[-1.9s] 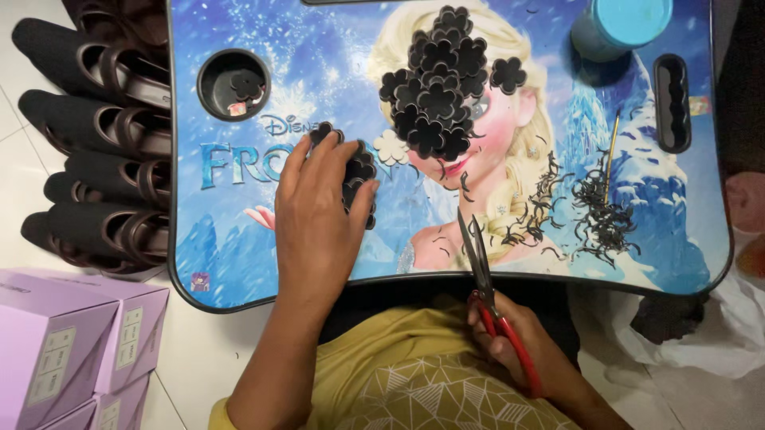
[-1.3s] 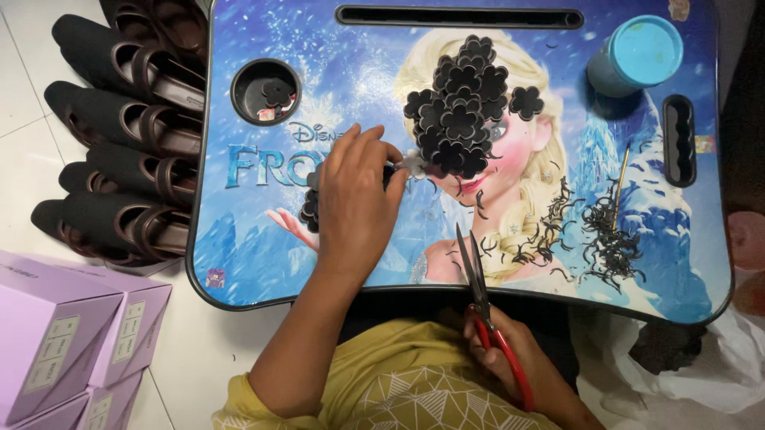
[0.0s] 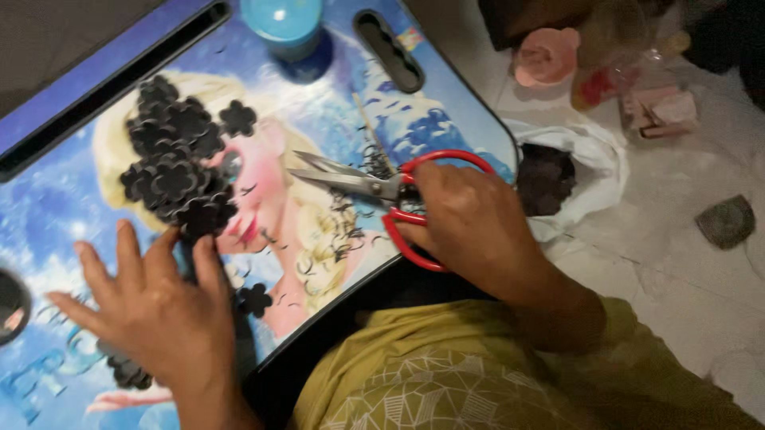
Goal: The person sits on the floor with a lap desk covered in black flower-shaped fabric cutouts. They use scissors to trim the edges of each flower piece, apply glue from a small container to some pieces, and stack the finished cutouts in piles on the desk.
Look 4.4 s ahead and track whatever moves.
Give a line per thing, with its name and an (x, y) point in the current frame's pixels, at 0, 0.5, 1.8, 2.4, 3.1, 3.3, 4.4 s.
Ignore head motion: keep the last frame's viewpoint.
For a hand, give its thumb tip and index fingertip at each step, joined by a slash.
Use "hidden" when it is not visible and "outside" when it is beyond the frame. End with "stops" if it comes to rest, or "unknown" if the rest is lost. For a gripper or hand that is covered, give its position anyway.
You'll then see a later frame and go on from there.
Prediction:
red-handled scissors: (392, 188) (371, 179) stops
dark flower backing cutout: hidden hidden (516, 317) (251, 391) (265, 377) (272, 374) (284, 357)
dark flower backing cutout: hidden hidden (521, 332) (215, 427) (228, 418) (237, 413) (253, 392)
left hand: (203, 262)/(178, 253) (275, 285)/(234, 260) (349, 405)/(324, 356) (223, 420)/(201, 363) outside/(207, 367) outside/(210, 377) (301, 420)/(157, 428)
right hand: (397, 231)/(426, 189) (451, 203)/(474, 187) (564, 303)/(566, 278) (327, 322)/(315, 300) (307, 399)/(287, 376) (319, 395)/(299, 367) (348, 366)/(340, 344)

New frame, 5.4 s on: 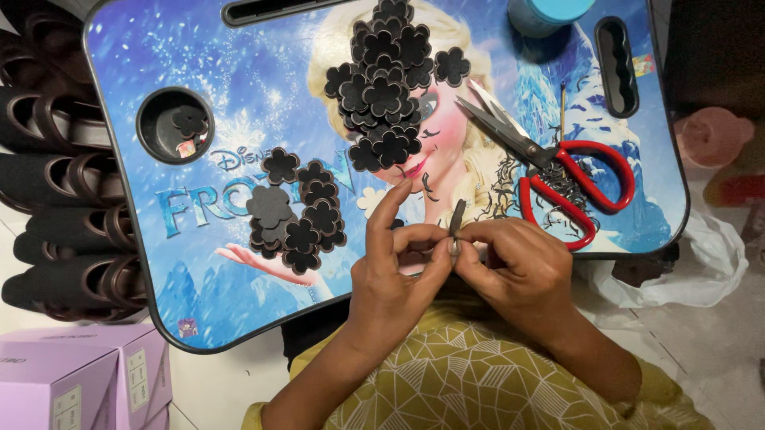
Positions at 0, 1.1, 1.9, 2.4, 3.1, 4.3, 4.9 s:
round blue lid: (559, 4) (559, 4) (559, 4) outside (584, 130) outside outside
clear glue jar: (535, 20) (535, 20) (535, 20) outside (499, 169) (542, 142) (597, 10)
dark flower backing cutout: (455, 221) (456, 232) (428, 200) (451, 207) hidden hidden (495, 83)
dark flower backing cutout: (459, 221) (462, 233) (512, 164) outside stops
left hand: (448, 247)/(403, 182) (469, 256)/(447, 212) (408, 212)/(402, 189) (436, 206)/(431, 176) (485, 218)/(482, 129) (515, 244)/(480, 128) (443, 194)/(426, 151)
right hand: (458, 241)/(468, 235) (475, 248)/(472, 242) (521, 185)/(522, 173) (548, 31)/outside (525, 228)/(505, 124) (554, 157)/(549, 125) (504, 207)/(500, 164)

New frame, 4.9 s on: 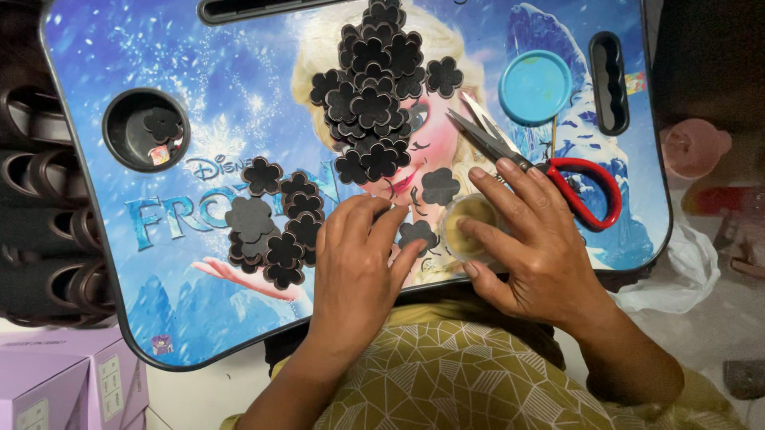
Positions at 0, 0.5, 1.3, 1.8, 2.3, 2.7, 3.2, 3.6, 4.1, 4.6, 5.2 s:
dark flower backing cutout: (416, 236) (416, 236) (416, 236) (416, 236) (416, 236) (416, 236) (473, 198) (456, 192) (496, 214) (512, 230) (513, 236)
small black flower cutout with white back: hidden (380, 231) (396, 214) (463, 236) (470, 234) (487, 249) (532, 208) (533, 212) (498, 229) (503, 238) (502, 241)
left hand: (418, 246)/(402, 209) (363, 229)/(352, 209) (393, 239)/(391, 221) (439, 236)/(442, 236) (444, 229)/(446, 232) (468, 234)/(469, 240) (474, 220)/(469, 189) (434, 188)/(456, 174) (464, 217)/(488, 208) (475, 221)/(499, 224) (474, 218)/(502, 237)
right hand: (471, 265)/(468, 225) (497, 278)/(499, 239) (688, 296)/(618, 253) (504, 267)/(481, 241) (523, 260)/(514, 235) (506, 250)/(526, 232) (559, 212)/(600, 179) (556, 215)/(590, 168) (531, 233)/(542, 167) (536, 234)/(531, 172) (534, 237)/(522, 173)

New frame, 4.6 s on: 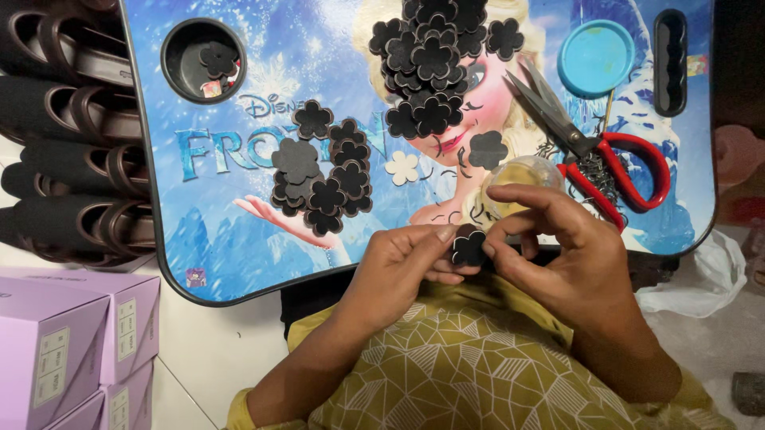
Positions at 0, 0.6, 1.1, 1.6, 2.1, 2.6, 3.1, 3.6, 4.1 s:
dark flower backing cutout: (467, 244) (468, 250) (466, 242) (469, 237) (474, 231) (476, 232) (475, 229) (479, 226) (468, 218)
small black flower cutout with white back: (469, 248) (467, 251) (465, 243) (468, 239) (472, 233) (475, 234) (474, 231) (478, 227) (467, 219)
left hand: (446, 231)/(470, 235) (444, 228)/(471, 247) (460, 247)/(471, 236) (465, 246)/(475, 227) (458, 239)/(456, 211) (461, 242)/(459, 209) (458, 237)/(461, 207) (461, 234)/(463, 197) (458, 229)/(453, 187)
right hand: (496, 249)/(497, 193) (494, 251)/(490, 192) (492, 245)/(497, 188) (493, 248)/(504, 186) (495, 241)/(506, 180) (494, 244)/(504, 188) (495, 240)/(507, 184) (496, 236)/(508, 182) (501, 229)/(516, 170)

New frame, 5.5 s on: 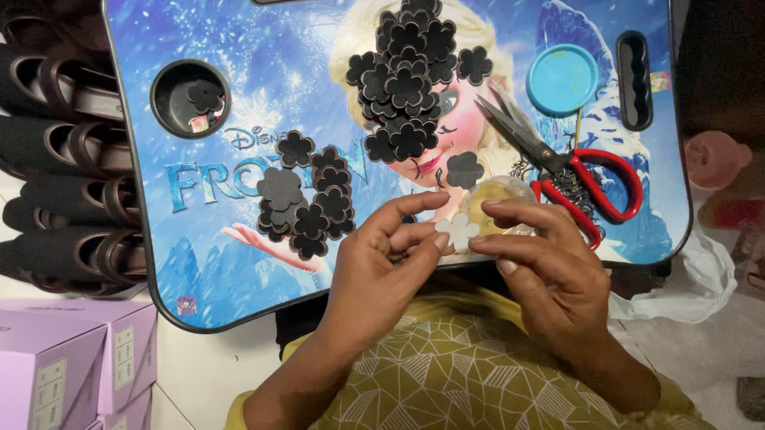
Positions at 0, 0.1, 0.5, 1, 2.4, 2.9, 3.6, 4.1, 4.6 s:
dark flower backing cutout: (464, 170) (464, 170) (464, 170) (464, 170) (451, 159) (465, 215) (472, 243) (468, 259) (464, 263)
small black flower cutout with white back: (457, 233) (457, 237) (454, 248) (449, 243) (529, 216) (503, 242) (473, 247) (466, 260) (461, 262)
left hand: (441, 243)/(442, 200) (441, 248)/(442, 202) (437, 257)/(436, 205) (432, 249)/(431, 201) (457, 166)/(450, 152) (452, 229)/(446, 181) (444, 251)/(450, 197) (443, 257)/(446, 193) (432, 250)/(434, 185)
right hand: (509, 261)/(483, 243) (502, 263)/(477, 243) (488, 265)/(465, 240) (479, 255)/(459, 239) (552, 226)/(606, 185) (528, 244)/(561, 176) (494, 248)/(510, 178) (490, 265)/(493, 182) (483, 264)/(484, 183)

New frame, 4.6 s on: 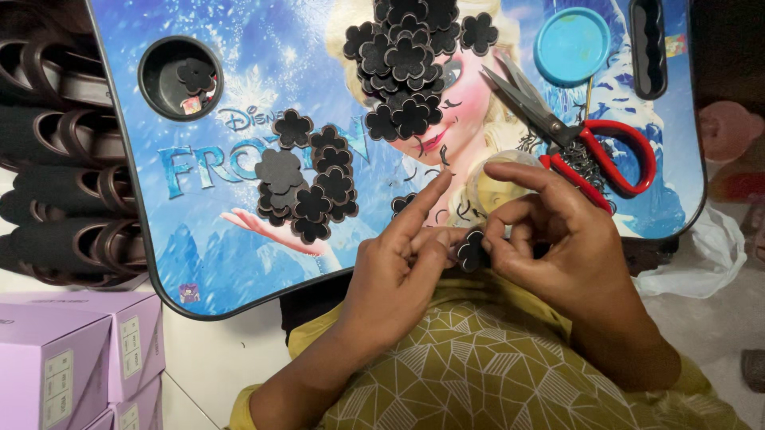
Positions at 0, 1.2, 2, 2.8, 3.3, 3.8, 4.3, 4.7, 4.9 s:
round blue lid: (573, 45) (573, 45) (573, 45) (573, 45) (573, 45) (559, 33) (525, 121) (495, 167) (488, 167)
dark flower backing cutout: (471, 250) (456, 233) (450, 223) (440, 224) (445, 222) (398, 184) (379, 166) (378, 168) (368, 169)
small black flower cutout with white back: (471, 250) (456, 233) (450, 223) (440, 225) (445, 222) (398, 184) (378, 167) (378, 169) (367, 170)
left hand: (442, 239)/(442, 173) (447, 236)/(417, 159) (442, 229)/(408, 151) (440, 225)/(419, 168) (439, 227)/(418, 167) (395, 191)/(359, 130) (374, 170)/(351, 123) (372, 173)/(352, 129) (361, 171)/(342, 127)
right hand: (493, 251)/(493, 170) (477, 239)/(487, 163) (479, 228)/(488, 151) (472, 233)/(483, 156) (469, 230)/(487, 154) (565, 67)/outside (530, 178)/(570, 12) (497, 213)/(495, 92) (491, 216)/(492, 89)

